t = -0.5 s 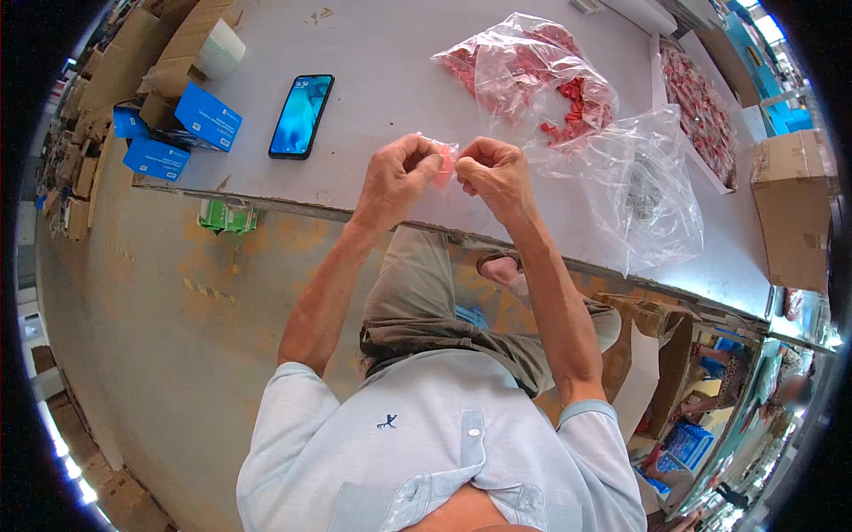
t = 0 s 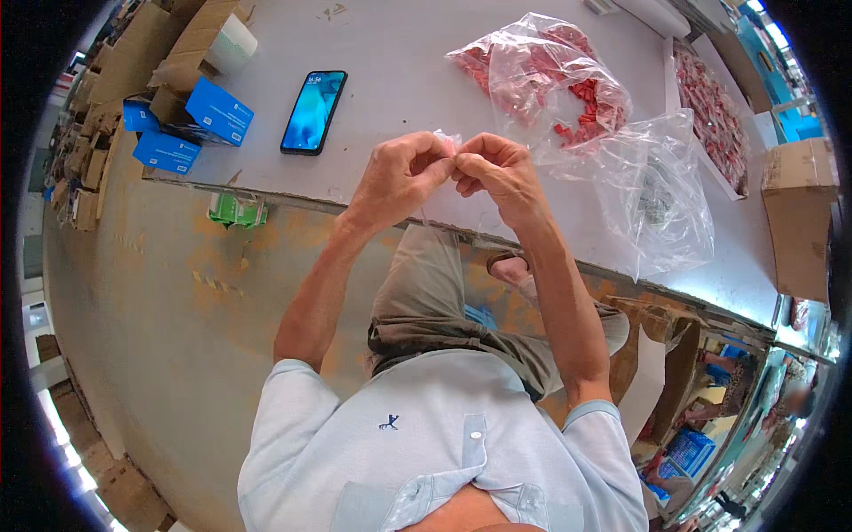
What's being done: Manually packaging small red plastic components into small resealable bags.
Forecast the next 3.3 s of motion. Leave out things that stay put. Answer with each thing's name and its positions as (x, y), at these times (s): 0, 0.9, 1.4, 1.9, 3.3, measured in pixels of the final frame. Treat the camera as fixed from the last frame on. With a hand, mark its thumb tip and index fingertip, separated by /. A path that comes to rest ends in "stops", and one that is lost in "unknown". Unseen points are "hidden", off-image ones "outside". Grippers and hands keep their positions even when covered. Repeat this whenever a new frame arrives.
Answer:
small clear bag with red parts: (446, 146) (424, 146) (450, 152) (450, 148) (447, 156)
left hand: (450, 161)/(448, 163) (422, 142)/(422, 150) (449, 152)/(452, 156) (443, 155)/(449, 161) (432, 141)/(442, 146)
right hand: (460, 155)/(455, 160) (488, 155)/(483, 157) (454, 155)/(458, 167) (460, 154)/(456, 163) (464, 153)/(463, 165)

